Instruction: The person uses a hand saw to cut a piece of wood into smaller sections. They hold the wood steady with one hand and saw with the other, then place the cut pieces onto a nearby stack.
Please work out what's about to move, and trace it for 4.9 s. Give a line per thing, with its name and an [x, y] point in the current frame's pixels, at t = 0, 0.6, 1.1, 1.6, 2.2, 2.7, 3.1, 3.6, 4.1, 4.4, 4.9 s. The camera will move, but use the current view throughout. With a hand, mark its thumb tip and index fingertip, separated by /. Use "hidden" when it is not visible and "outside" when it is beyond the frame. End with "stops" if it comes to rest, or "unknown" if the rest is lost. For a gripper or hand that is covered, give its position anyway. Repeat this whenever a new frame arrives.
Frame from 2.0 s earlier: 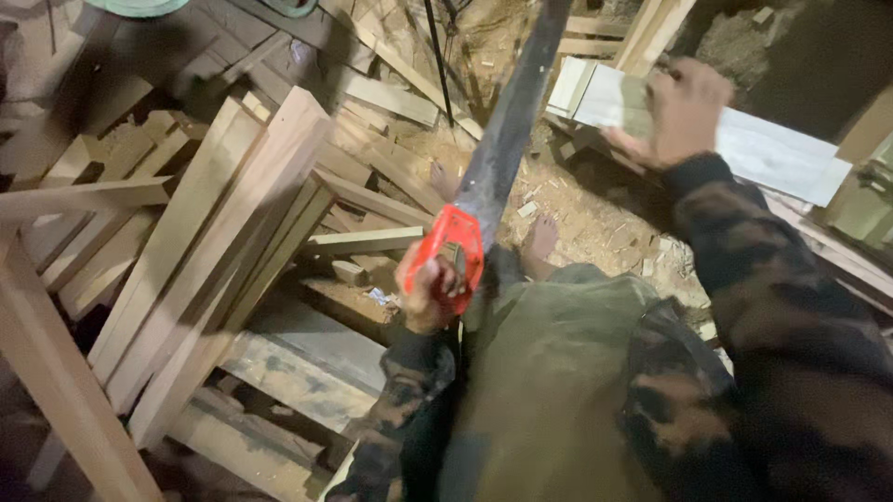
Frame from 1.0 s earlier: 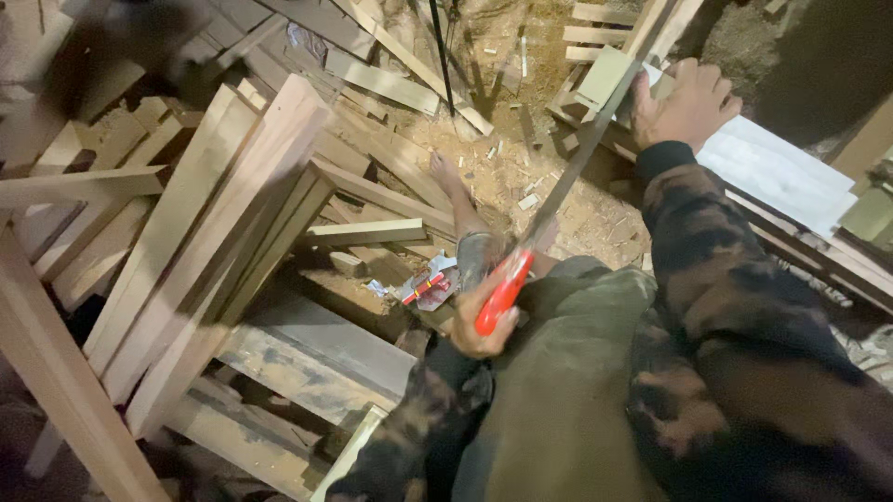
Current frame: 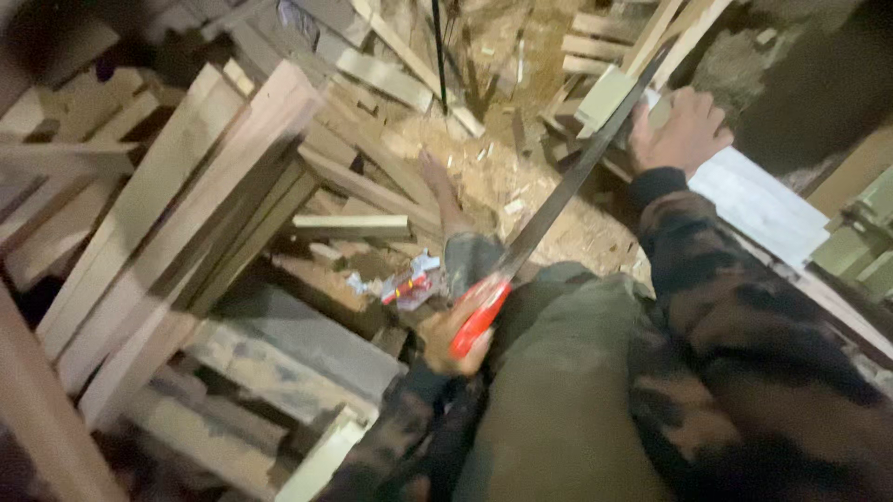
hand saw with red handle: [554, 206] [565, 135] [547, 138] [521, 145] [519, 188] [557, 143] [507, 121] [557, 170] [566, 167] [562, 158] [558, 156]
pale wooden plank with tenons: [705, 167] [705, 184] [702, 170] [704, 166] [706, 170] [708, 178] [700, 156] [728, 169] [719, 179] [715, 185] [712, 172]
left hand: [488, 331]/[496, 287] [486, 217]/[490, 194] [467, 250]/[474, 220] [440, 247]/[456, 226] [407, 261]/[425, 289] [449, 201]/[469, 210] [409, 213]/[437, 191] [505, 279]/[503, 248] [507, 277]/[504, 251] [494, 283]/[493, 248] [490, 284]/[491, 250]
right hand: [637, 115]/[663, 109] [630, 106]/[657, 113] [647, 107]/[660, 90] [636, 111]/[639, 94] [644, 94]/[654, 97] [645, 96]/[654, 101] [608, 147]/[654, 90] [641, 144]/[668, 117] [635, 144]/[673, 117] [633, 150]/[667, 116] [640, 162]/[657, 99]

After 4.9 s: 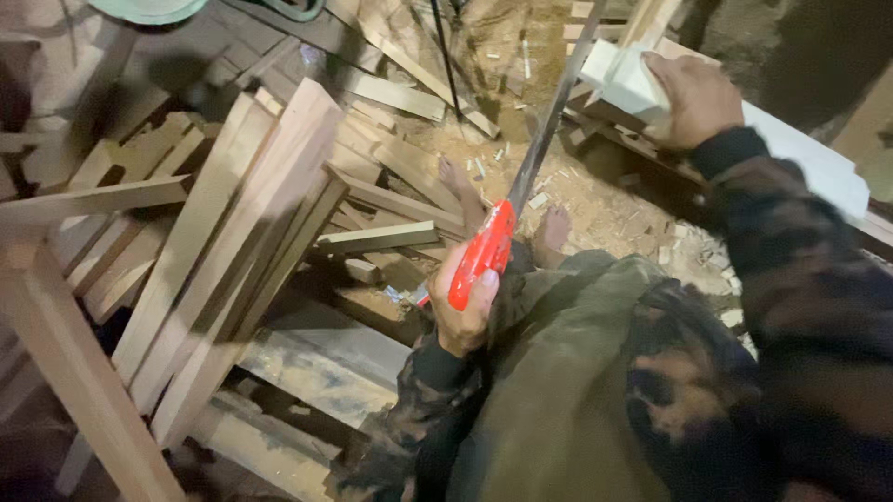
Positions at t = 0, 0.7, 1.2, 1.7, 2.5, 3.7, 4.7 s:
hand saw with red handle: [540, 142] [553, 149] [592, 164] [593, 170] [570, 216] [625, 109] [605, 114]
pale wooden plank with tenons: [726, 132] [725, 151] [749, 153] [754, 153] [755, 149] [749, 147] [738, 131]
left hand: [492, 275]/[491, 244] [484, 275]/[483, 241] [538, 290]/[531, 249] [538, 292]/[534, 254] [506, 368]/[502, 316] [577, 228]/[574, 202] [562, 246]/[552, 211]
right hand: [646, 136]/[652, 70] [635, 123]/[667, 98] [648, 73]/[666, 101] [649, 76]/[670, 106] [654, 76]/[667, 102] [654, 69]/[676, 101] [648, 64]/[669, 102]

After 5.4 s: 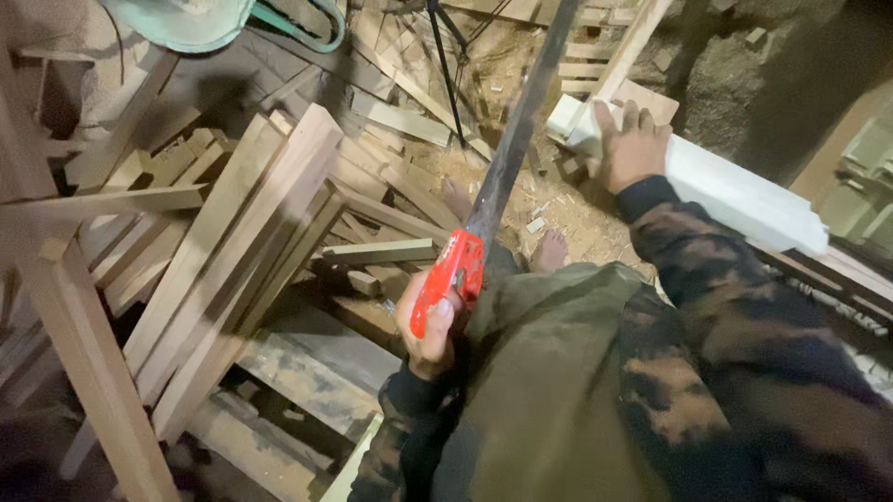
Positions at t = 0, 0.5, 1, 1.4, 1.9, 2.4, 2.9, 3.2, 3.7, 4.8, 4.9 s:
hand saw with red handle: [508, 153] [505, 167] [533, 152] [586, 138] [643, 158] [628, 151] [642, 141] [637, 149] [630, 148] [601, 159] [608, 159]
pale wooden plank with tenons: [687, 173] [684, 186] [701, 220] [805, 270] [756, 340] hidden hidden hidden hidden hidden hidden
left hand: [443, 304]/[452, 273] [439, 310]/[447, 278] [438, 280]/[448, 257] [466, 214]/[487, 191] [508, 199]/[528, 192] [513, 210]/[529, 205] [530, 220]/[542, 215] [532, 212]/[545, 202] [528, 199]/[543, 185] [535, 184]/[545, 178] [538, 183]/[548, 176]
right hand: [593, 152]/[607, 101] [585, 181]/[597, 117] [626, 223]/[638, 162] [722, 238]/[801, 211] [676, 354]/[720, 337] outside unknown

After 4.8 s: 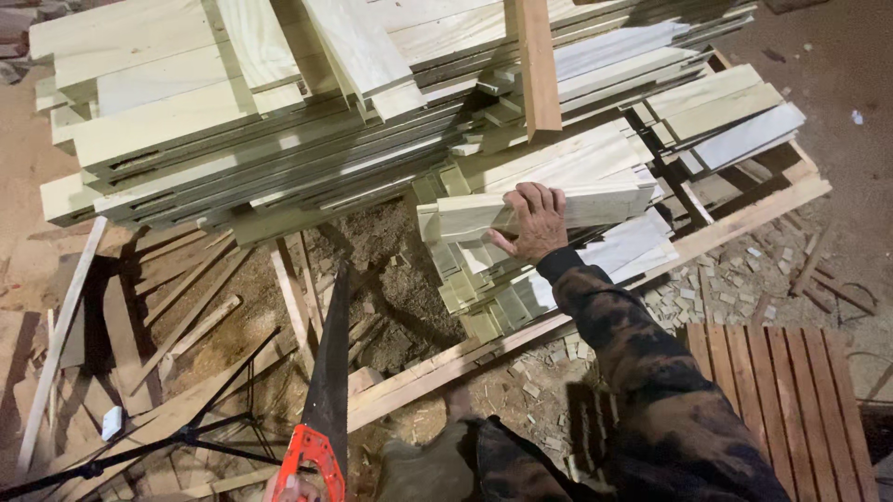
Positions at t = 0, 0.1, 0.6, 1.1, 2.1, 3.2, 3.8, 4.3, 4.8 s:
hand saw with red handle: [328, 388] [331, 384] [335, 392] [301, 419] [295, 428] [309, 436] [310, 442] [316, 475] [298, 395]
pale wooden plank with tenons: [541, 209] [543, 211] [543, 209] [428, 276] [405, 312] [397, 317] [403, 319] [396, 319] [409, 317]
left hand: [300, 447]/[310, 432] [299, 445]/[310, 430] [297, 477]/[309, 461] outside outside outside outside outside [337, 472]/[315, 453]
right hand: [492, 233]/[511, 198] [498, 235]/[513, 202] [506, 231]/[519, 196] [392, 303]/[402, 277] [379, 341]/[375, 309] [339, 329]/[369, 327] [346, 325]/[367, 323] [341, 322]/[362, 321] [350, 319]/[375, 317]

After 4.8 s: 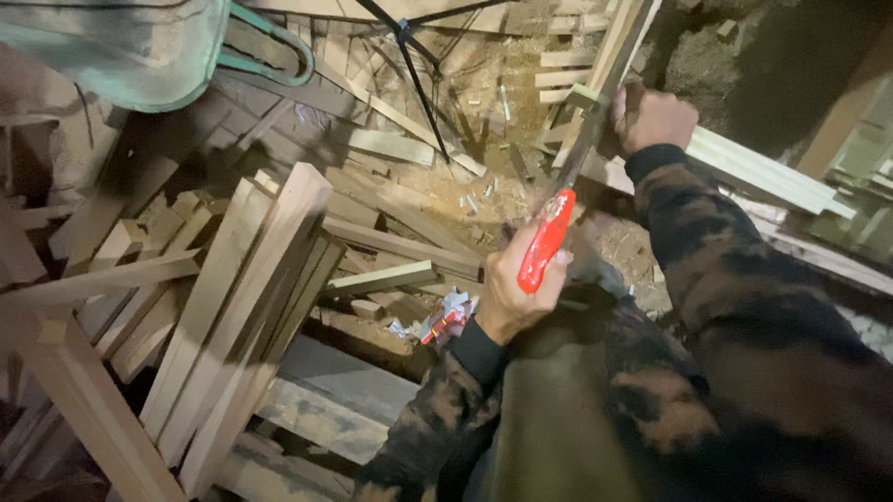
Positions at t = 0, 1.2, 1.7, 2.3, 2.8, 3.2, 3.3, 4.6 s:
hand saw with red handle: [589, 139] [533, 209] [464, 163] [484, 174] [497, 169] [551, 189] [561, 185] [590, 157]
pale wooden plank with tenons: [712, 152] [720, 147] [737, 91] [689, 159] [680, 156] [722, 149] [718, 149] [710, 159]
left hand: [558, 253]/[551, 215] [483, 318]/[477, 287] [428, 303]/[425, 264] [438, 302]/[437, 265] [439, 304]/[436, 264] [500, 306]/[495, 267] [508, 306]/[502, 265] [543, 285]/[538, 245]
right hand: [622, 83]/[641, 107] [630, 80]/[643, 92] [725, 81]/[741, 84] [680, 176]/[695, 193] [623, 157]/[634, 99] [625, 120]/[659, 84] [620, 122]/[658, 86] [623, 99]/[649, 122]

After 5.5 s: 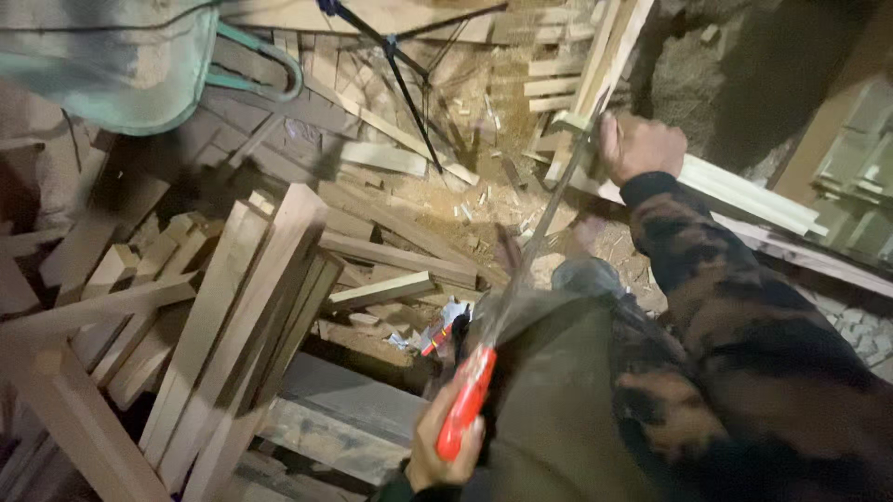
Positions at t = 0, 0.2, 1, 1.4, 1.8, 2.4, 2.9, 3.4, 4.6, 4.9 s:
hand saw with red handle: [525, 265] [546, 209] [523, 250] [571, 143] [516, 260] [556, 167] [551, 174] [552, 175] [574, 152] [517, 224]
pale wooden plank with tenons: [692, 174] [689, 167] [690, 157] [692, 156] [687, 155] [692, 142] [688, 154] [689, 153] [693, 171] [694, 181]
left hand: [477, 397]/[475, 343] [496, 344]/[492, 299] [474, 397]/[470, 349] [538, 254]/[530, 228] [474, 399]/[472, 351] [532, 300]/[523, 261] [507, 291]/[505, 267] [515, 281]/[508, 262] [525, 210]/[518, 205] [484, 268]/[485, 257]
right hand: [608, 111]/[620, 129] [605, 110]/[619, 121] [605, 106]/[618, 121] [608, 97]/[638, 123] [611, 106]/[623, 119] [613, 100]/[631, 125] [609, 97]/[629, 118] [607, 100]/[626, 120] [607, 129]/[621, 144] [607, 124]/[618, 135]

